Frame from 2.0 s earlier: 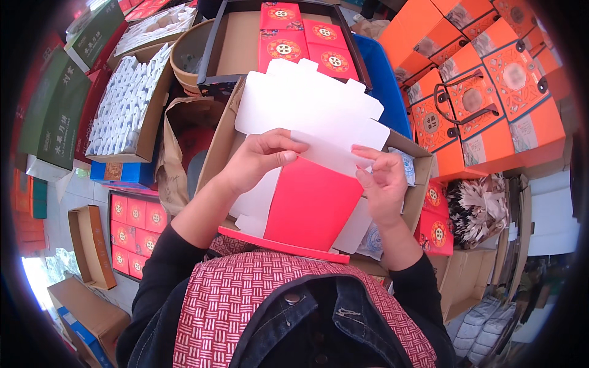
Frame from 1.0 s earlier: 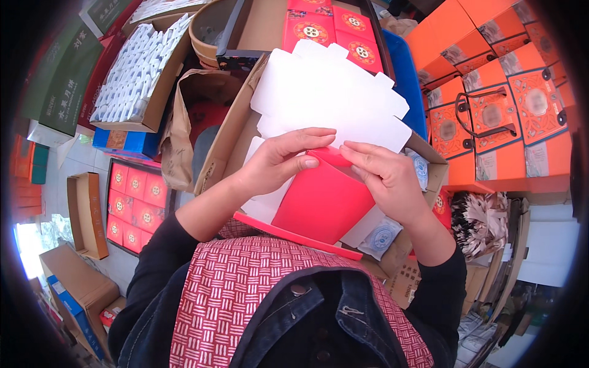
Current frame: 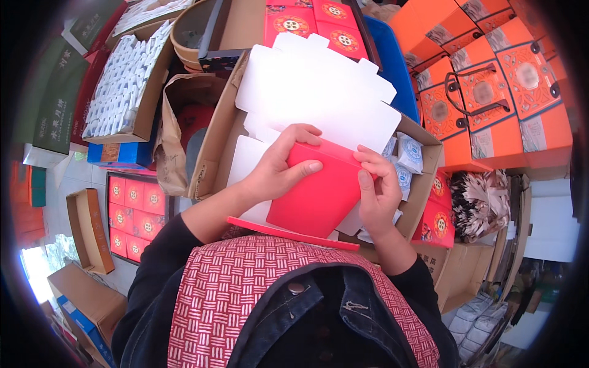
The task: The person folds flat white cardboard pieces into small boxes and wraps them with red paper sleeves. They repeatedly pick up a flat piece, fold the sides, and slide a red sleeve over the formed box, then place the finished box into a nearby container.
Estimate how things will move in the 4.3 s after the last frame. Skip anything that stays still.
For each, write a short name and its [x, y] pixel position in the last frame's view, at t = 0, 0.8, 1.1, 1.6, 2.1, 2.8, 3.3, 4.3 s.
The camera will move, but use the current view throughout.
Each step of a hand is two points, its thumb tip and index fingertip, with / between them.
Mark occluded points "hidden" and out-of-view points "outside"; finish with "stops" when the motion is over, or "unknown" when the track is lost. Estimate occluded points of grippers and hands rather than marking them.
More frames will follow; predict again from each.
red gift box with round gold emblem: [318, 189] [388, 93] [389, 140] [449, 210] [443, 192] stops
red and white cardboard box blank: [250, 170] [250, 170] [250, 170] [250, 170] [250, 170] [307, 194] [297, 193] [295, 179]
left hand: [319, 169]/[317, 145] [321, 90]/[332, 100] [359, 162]/[357, 144] [320, 179]/[331, 170] [274, 155]/[281, 143] [236, 255]/[241, 241] [233, 239]/[238, 238] [222, 234]/[221, 231]
right hand: [358, 173]/[360, 168] [383, 146]/[384, 117] [392, 190]/[400, 165] [441, 213]/[442, 212] [461, 201]/[462, 203] [344, 270]/[337, 255] [315, 265]/[318, 256] [346, 153]/[348, 134]

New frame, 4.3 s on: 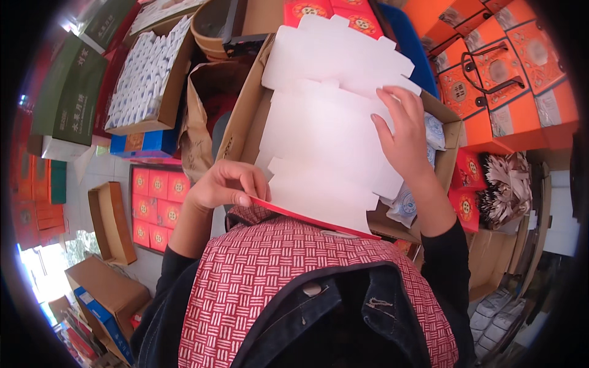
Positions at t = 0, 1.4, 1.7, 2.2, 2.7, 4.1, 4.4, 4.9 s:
red and white cardboard box blank: [324, 152] [328, 117] [385, 49] [363, 138] [348, 176] [321, 185] [324, 177] [322, 167]
left hand: [251, 205]/[250, 202] [214, 108]/[200, 74] [286, 91]/[342, 76] [332, 128]/[321, 81] [320, 172]/[319, 151] [308, 156]/[305, 159] [304, 143]/[305, 144] [297, 126]/[299, 125]
right hand: [372, 126]/[374, 106] [397, 28]/[403, 31] outside [387, 64]/[397, 62] [341, 126]/[326, 134] [328, 163]/[317, 137] [343, 176]/[319, 142] [357, 196]/[333, 131]

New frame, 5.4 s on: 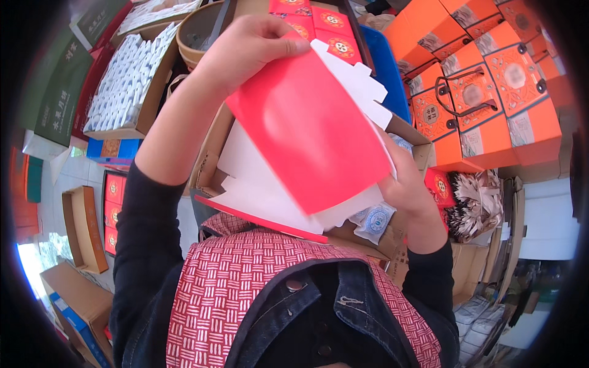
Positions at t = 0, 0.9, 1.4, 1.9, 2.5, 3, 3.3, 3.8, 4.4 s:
red and white cardboard box blank: [308, 129] [268, 92] [264, 94] [260, 93] [253, 92] [254, 93] [257, 96] stops
left hand: [294, 38]/[284, 32] [282, 134]/[280, 116] [280, 136]/[282, 122] [278, 137]/[282, 125] [278, 141]/[278, 125] [280, 145]/[276, 123] [276, 136]/[277, 120] [277, 137]/[279, 121] [280, 138]/[284, 125]
right hand: [366, 163]/[361, 114] [305, 120]/[301, 102] [308, 115]/[300, 100] unknown

